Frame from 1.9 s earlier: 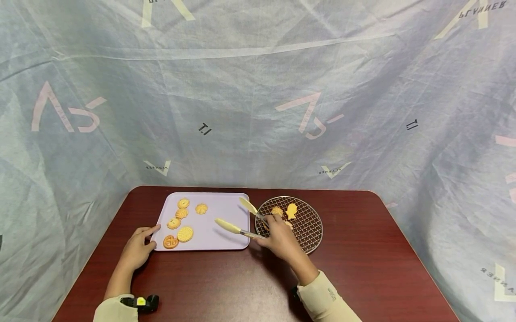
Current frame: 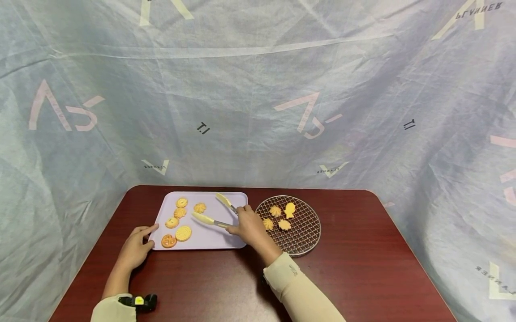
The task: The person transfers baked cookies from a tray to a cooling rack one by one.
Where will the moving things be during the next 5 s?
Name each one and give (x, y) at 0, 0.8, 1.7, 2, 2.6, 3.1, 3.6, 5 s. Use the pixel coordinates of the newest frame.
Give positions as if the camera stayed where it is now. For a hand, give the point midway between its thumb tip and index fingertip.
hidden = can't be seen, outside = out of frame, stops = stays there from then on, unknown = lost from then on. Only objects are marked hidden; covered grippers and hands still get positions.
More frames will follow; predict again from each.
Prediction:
metal tongs with yellow tips: (228, 219) (221, 219) (222, 216) (223, 216) (227, 214) (233, 214) (241, 216) (267, 224)
golden shell-shaped cookie: (200, 207) (200, 207) (202, 204) (204, 203) (207, 201) (212, 199) (220, 201) (245, 205)
right hand: (232, 221) (224, 222) (225, 219) (226, 218) (229, 217) (235, 216) (243, 218) (270, 227)

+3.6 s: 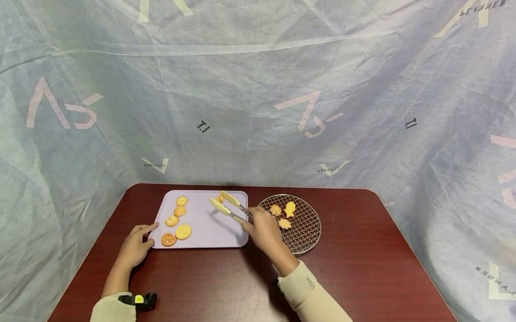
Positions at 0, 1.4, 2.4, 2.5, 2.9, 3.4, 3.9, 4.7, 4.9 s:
metal tongs with yellow tips: (241, 215) (267, 223) (294, 227) (297, 227) (309, 232) (324, 237) (332, 241) (322, 233) (323, 233)
golden shell-shaped cookie: (220, 199) (245, 204) (273, 206) (275, 207) (287, 208) (304, 215) (312, 220) (303, 219) (305, 220)
left hand: (153, 232) (154, 232) (154, 232) (153, 232) (153, 232) (153, 232) (154, 232) (150, 243) (149, 249)
right hand: (243, 217) (270, 226) (300, 232) (301, 233) (313, 236) (330, 242) (337, 246) (329, 239) (331, 238)

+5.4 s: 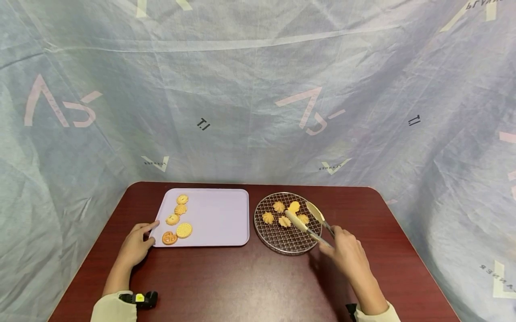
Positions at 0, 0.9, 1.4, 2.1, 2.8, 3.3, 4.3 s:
metal tongs with yellow tips: (319, 231) (301, 230) (283, 232) (261, 233) (240, 236) (229, 236) (215, 236)
right hand: (327, 239) (304, 234) (287, 235) (263, 239) (244, 244) (233, 245) (219, 244)

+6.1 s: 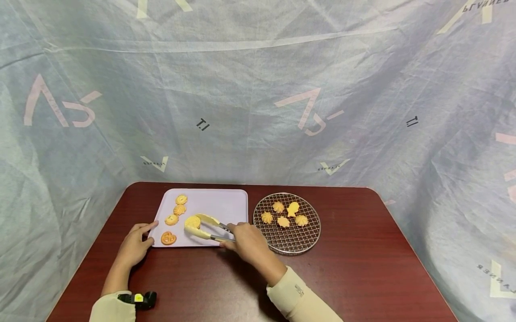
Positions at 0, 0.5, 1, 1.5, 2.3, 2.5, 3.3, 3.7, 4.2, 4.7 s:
metal tongs with yellow tips: (222, 233) (229, 231) (235, 232) (241, 234) (245, 236) (247, 236) (264, 237) (275, 240) (285, 244) (295, 249)
plain round yellow cookie: (193, 223) (200, 220) (205, 219) (211, 219) (216, 220) (218, 221) (236, 220) (247, 220) (258, 224) (269, 229)
right hand: (225, 241) (232, 239) (237, 238) (242, 239) (246, 240) (248, 240) (267, 241) (278, 242) (288, 246) (298, 253)

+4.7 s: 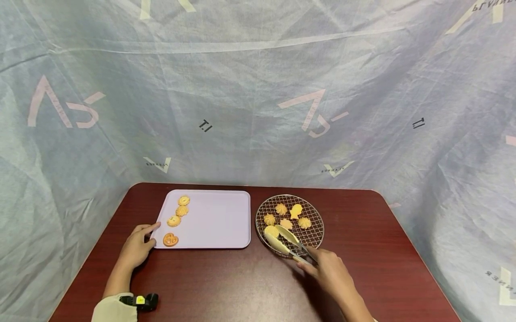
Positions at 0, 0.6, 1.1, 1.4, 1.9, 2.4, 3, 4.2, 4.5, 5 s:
metal tongs with yellow tips: (298, 252) (299, 253) (296, 251) (291, 249) (277, 246) (262, 242) (252, 240) (230, 233) (227, 231) (220, 226)
right hand: (301, 256) (303, 257) (298, 254) (294, 253) (280, 247) (266, 245) (253, 243) (232, 239) (228, 235) (223, 229)

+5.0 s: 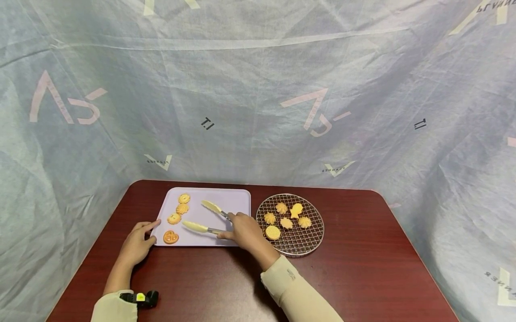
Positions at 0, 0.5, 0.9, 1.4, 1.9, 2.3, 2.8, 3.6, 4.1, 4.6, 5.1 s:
metal tongs with yellow tips: (221, 224) (217, 219) (213, 216) (208, 216) (205, 216) (206, 216) (208, 216) (212, 219) (216, 219) (221, 221) (225, 224)
golden ridged cookie: (182, 208) (182, 208) (182, 208) (182, 208) (183, 207) (184, 207) (186, 208) (189, 209) (193, 209) (196, 209) (200, 212)
right hand: (223, 227) (220, 224) (216, 221) (212, 222) (209, 223) (210, 224) (211, 223) (215, 226) (219, 227) (224, 227) (229, 228)

